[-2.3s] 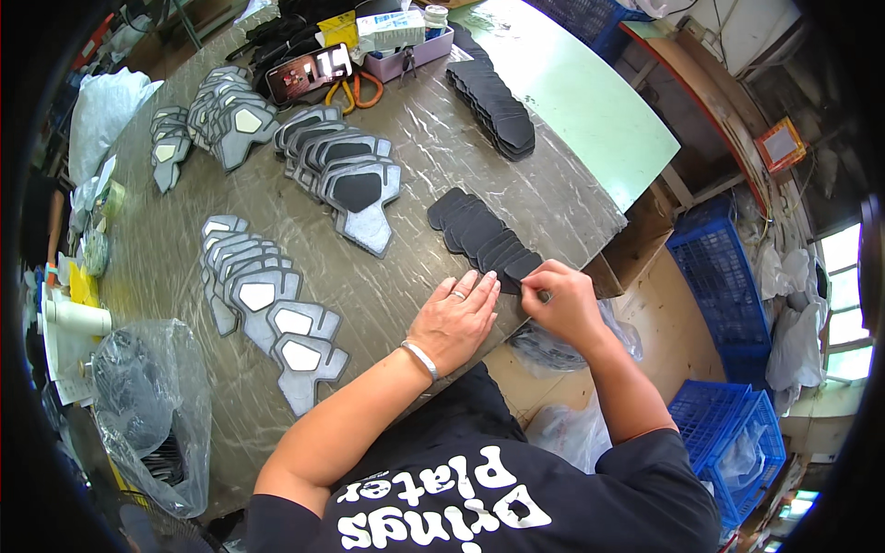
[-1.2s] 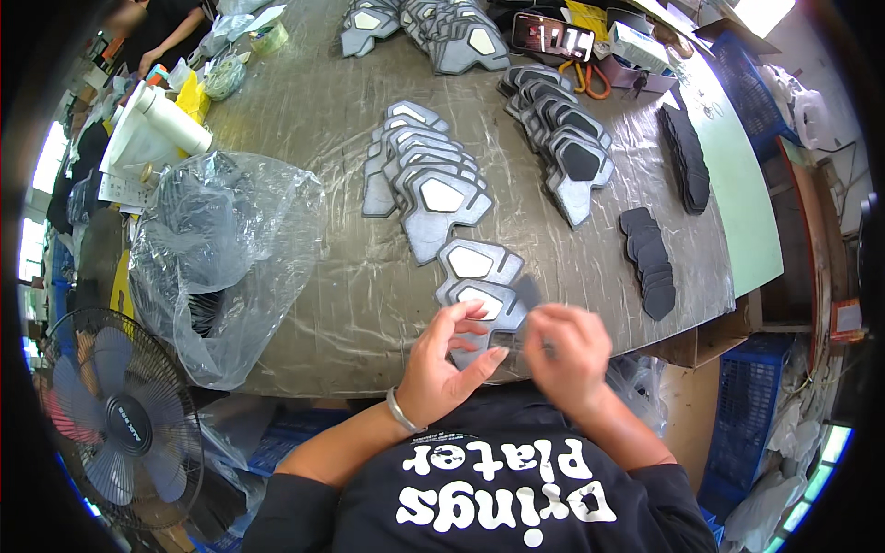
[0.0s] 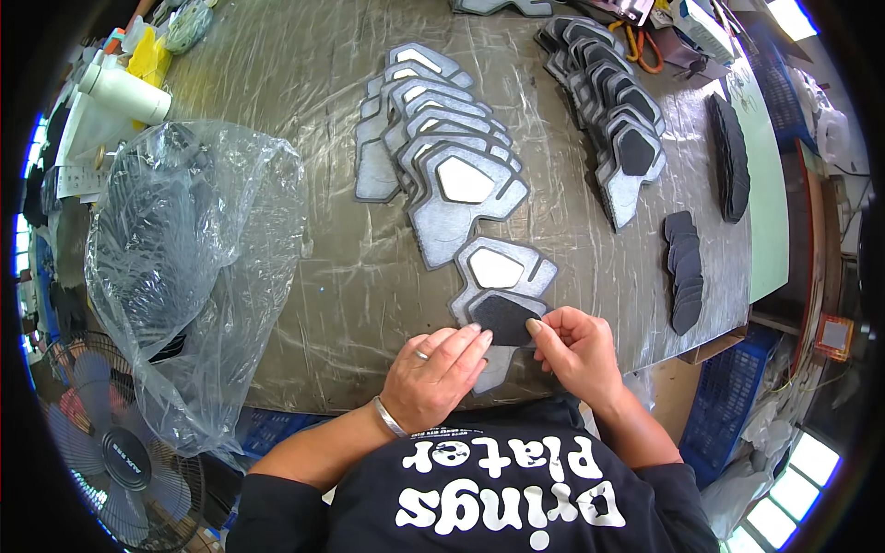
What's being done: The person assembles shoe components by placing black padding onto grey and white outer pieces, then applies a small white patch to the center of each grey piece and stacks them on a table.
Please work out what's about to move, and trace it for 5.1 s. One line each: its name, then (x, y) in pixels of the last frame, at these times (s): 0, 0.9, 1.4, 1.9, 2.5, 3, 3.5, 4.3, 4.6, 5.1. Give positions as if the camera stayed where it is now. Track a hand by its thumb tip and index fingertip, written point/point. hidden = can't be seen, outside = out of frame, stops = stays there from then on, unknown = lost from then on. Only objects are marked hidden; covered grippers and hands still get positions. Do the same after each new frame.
black pentagonal pad: (503, 319) (501, 304) (502, 314) (499, 311) (497, 319) (640, 162) stops
grey shoe panel: (495, 336) (494, 323) (495, 334) (493, 330) (496, 333) (632, 178) stops
black pentagonal pad: hidden hidden hidden hidden hidden hidden (671, 304) (708, 311) (605, 317) (515, 314)
left hand: (475, 365)/(486, 338) (474, 353)/(493, 320) (473, 360)/(484, 315) (470, 356)/(479, 315) (460, 357)/(465, 315) (490, 355)/(493, 317) (595, 353)/(621, 324) (644, 336)/(663, 307) (571, 326)/(573, 321) (485, 311)/(479, 309)
right hand: (531, 325)/(535, 338) (506, 349)/(517, 314) (500, 391)/(500, 331) (493, 339)/(503, 294) (521, 318)/(534, 289) (693, 204)/(702, 177) (659, 320)/(664, 314) (715, 328)/(717, 329) (582, 354)/(600, 339) (542, 314)/(544, 326)

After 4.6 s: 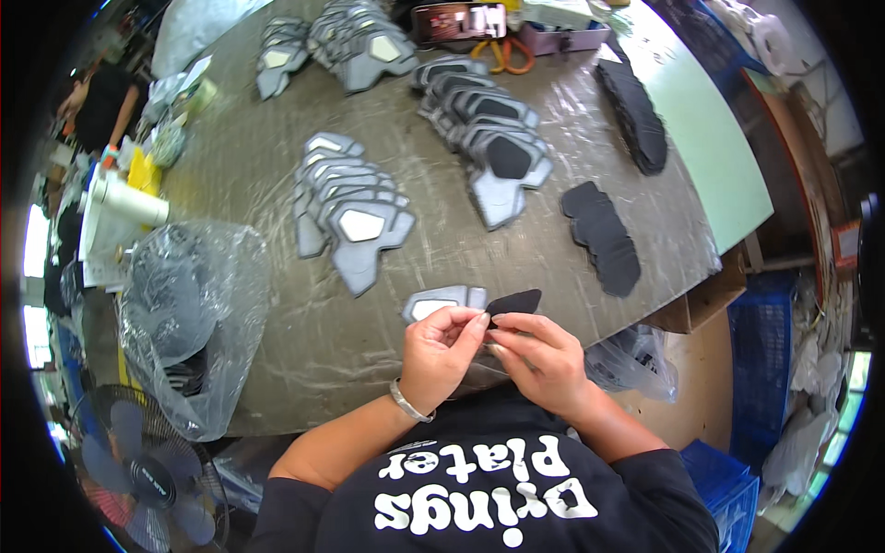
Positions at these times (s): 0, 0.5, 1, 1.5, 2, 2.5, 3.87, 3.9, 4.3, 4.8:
black pentagonal pad: (514, 304) (437, 322) (437, 317) (438, 312) (430, 309) (439, 318) (498, 163) stops
grey shoe panel: (442, 310) (442, 310) (442, 310) (448, 333) (444, 335) (448, 338) (499, 181) stops
black pentagonal pad: hidden hidden hidden hidden hidden hidden hidden hidden (612, 267) (657, 258)
grey shoe panel: (362, 236) (362, 236) (362, 236) (362, 236) (362, 236) (362, 236) (383, 265) (382, 264) (391, 263) (378, 274)
left hand: (481, 320)/(486, 316) (415, 326)/(413, 326) (418, 316)/(410, 326) (436, 345)/(431, 311) (458, 365)/(436, 311) (460, 395)/(431, 327) (418, 281)/(385, 236) (411, 281)/(382, 238) (416, 286)/(397, 250) (590, 318)/(600, 274)
right hand: (499, 343)/(506, 324) (463, 318)/(475, 330) (464, 315)/(477, 328) (461, 313)/(477, 322) (450, 351)/(437, 304) (465, 389)/(444, 331) (633, 258)/(643, 238) (625, 265)/(637, 245) (607, 290)/(613, 283) (674, 258)/(666, 259)

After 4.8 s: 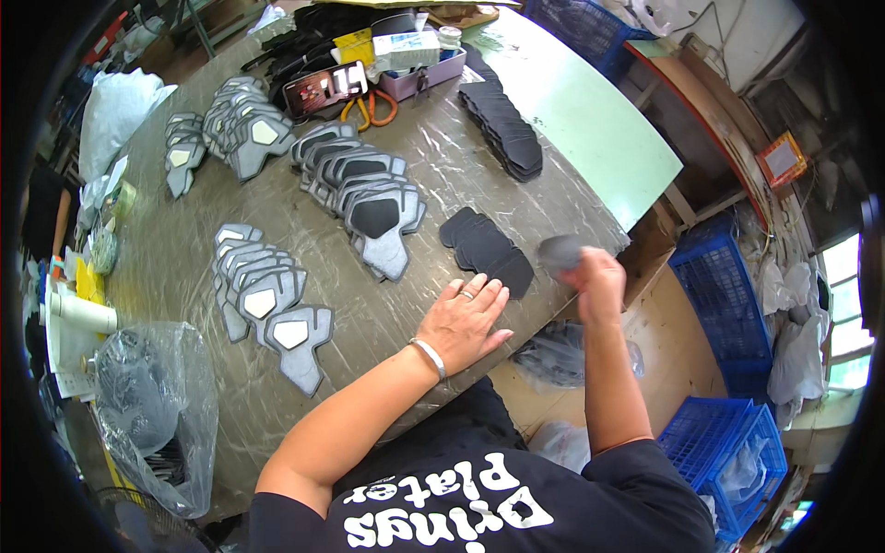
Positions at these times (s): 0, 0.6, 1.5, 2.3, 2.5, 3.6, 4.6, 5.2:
black pentagonal pad: (561, 254) (362, 332) (412, 304) (400, 348) (390, 357) (377, 363) (357, 369) (351, 363)
grey shoe panel: hidden hidden hidden (307, 391) (307, 391) (320, 381) (340, 381) (345, 374)
grey shoe panel: (297, 343) (297, 343) (332, 350) (355, 372) (355, 380) (303, 344) stops
left hand: (506, 331)/(504, 288) (350, 344)/(353, 339) (322, 354)/(302, 342) (357, 390)/(338, 380) (366, 395)/(342, 375) (356, 405)/(339, 388) (361, 405)/(350, 379) (364, 402)/(351, 371)
right hand: (579, 249)/(572, 252) (377, 354)/(374, 328) (431, 304)/(433, 316) (418, 337)/(421, 346) (407, 342)/(413, 351) (398, 353)/(404, 361) (374, 363)/(388, 373) (373, 389)/(359, 364)

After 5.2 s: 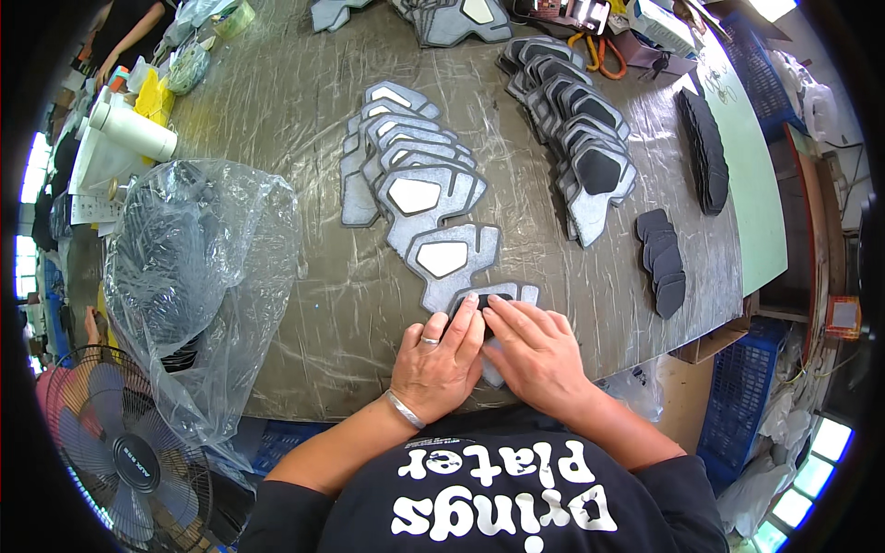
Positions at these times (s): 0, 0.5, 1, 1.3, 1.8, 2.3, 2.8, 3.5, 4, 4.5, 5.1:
black pentagonal pad: (485, 307) (485, 314) (478, 308) (515, 290) (604, 199) stops
grey shoe panel: (492, 325) (490, 334) (484, 332) (515, 311) (604, 216) stops
grey shoe panel: (448, 265) (448, 265) (448, 265) (448, 265) (473, 300) (484, 315) (484, 315) (484, 315) (484, 315) (484, 315) (479, 323)
black pentagonal pad: hidden hidden hidden hidden hidden (673, 290) (672, 296) (548, 315) (473, 312) (475, 305) (473, 304)
left hand: (470, 351)/(479, 314) (468, 367)/(477, 326) (460, 362)/(467, 322) (465, 336)/(457, 291) (489, 325)/(480, 265) (585, 347)/(607, 299) (626, 313)/(640, 289) (509, 316)/(511, 314) (450, 315)/(448, 315) (450, 308)/(449, 316) (450, 306)/(440, 304)
right hand: (496, 344)/(498, 313) (503, 372)/(491, 328) (497, 330)/(504, 275) (549, 285)/(550, 248) (672, 261)/(679, 243) (667, 301)/(665, 300) (677, 298)/(673, 296) (546, 345)/(562, 311) (503, 316)/(513, 324) (504, 306)/(513, 319) (501, 303)/(519, 315)

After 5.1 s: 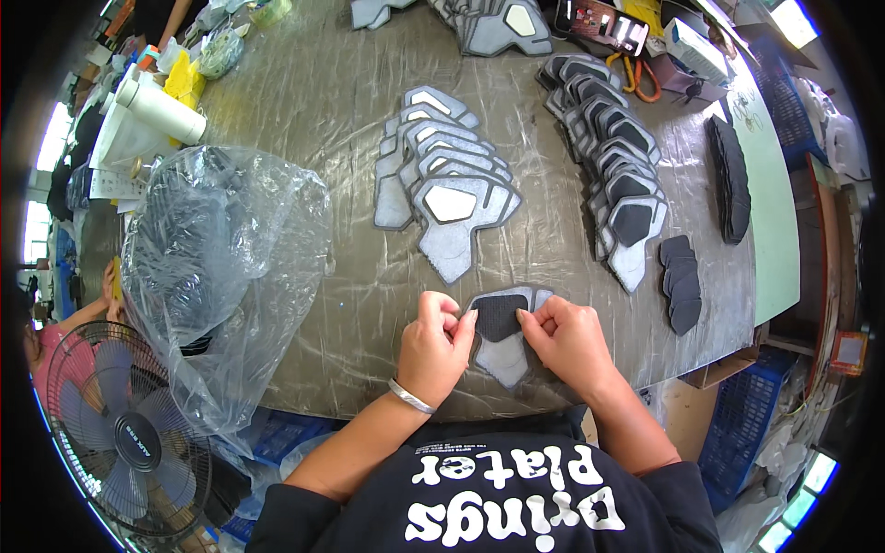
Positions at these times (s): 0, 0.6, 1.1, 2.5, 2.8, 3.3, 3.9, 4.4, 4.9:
grey shoe panel: (502, 335) (503, 333) (501, 335) (629, 244) stops
black pentagonal pad: (498, 315) (498, 313) (494, 314) (632, 228) stops
black pentagonal pad: hidden hidden hidden hidden hidden (681, 310) (630, 295) (514, 322) (487, 294)
grey shoe panel: (452, 217) (452, 217) (452, 217) (500, 271) (492, 300) stops
small white patch: (449, 203) (449, 203) (449, 203) (449, 203) (449, 203) (449, 203) (449, 203) (449, 203) (463, 236)
left hand: (473, 315)/(463, 312) (496, 385)/(494, 323) (496, 384)/(496, 324) (504, 269)/(495, 217) (548, 313)/(561, 267) (637, 324)/(661, 297) (601, 309)/(599, 299) (485, 335)/(480, 319) (460, 294)/(439, 269)
right hand: (523, 316)/(539, 328) (504, 374)/(502, 316) (501, 351)/(502, 303) (636, 281)/(659, 247) (665, 317)/(678, 306) (684, 314)/(683, 309) (615, 336)/(628, 322) (532, 329)/(541, 328) (508, 302)/(518, 312)

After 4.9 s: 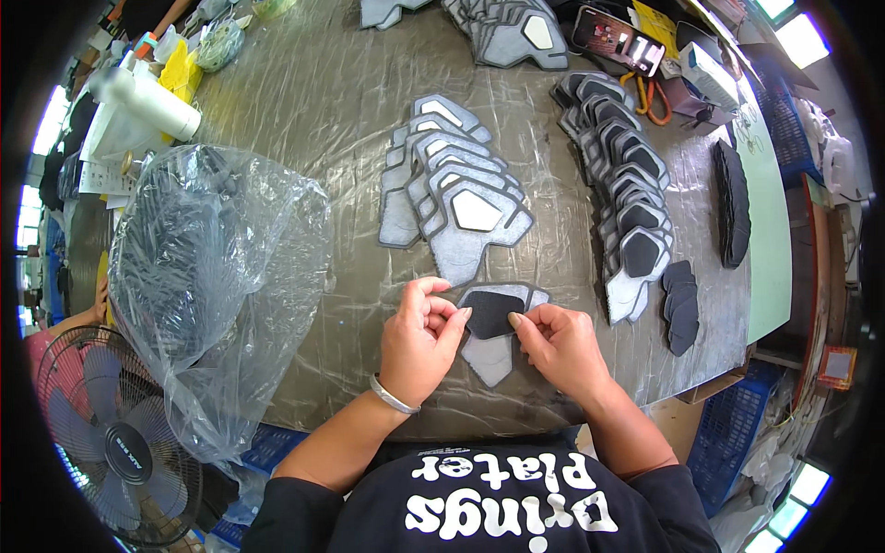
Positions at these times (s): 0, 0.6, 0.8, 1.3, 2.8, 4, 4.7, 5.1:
black pentagonal pad: (491, 312) (565, 294) (572, 299) (562, 319) (379, 312) stops
left hand: (464, 312)/(443, 286) (464, 344)/(451, 306) (473, 350)/(457, 307) (504, 365)/(483, 310) (495, 376)/(498, 341) (502, 382)/(502, 349) (503, 383)/(502, 349) (507, 375)/(495, 334)
right hand: (513, 322)/(521, 331) (580, 308)/(574, 326) (580, 320)/(575, 329) (568, 346)/(572, 339) (508, 320)/(518, 295) (510, 331)/(506, 318) (513, 307)/(510, 298) (512, 323)/(506, 306)

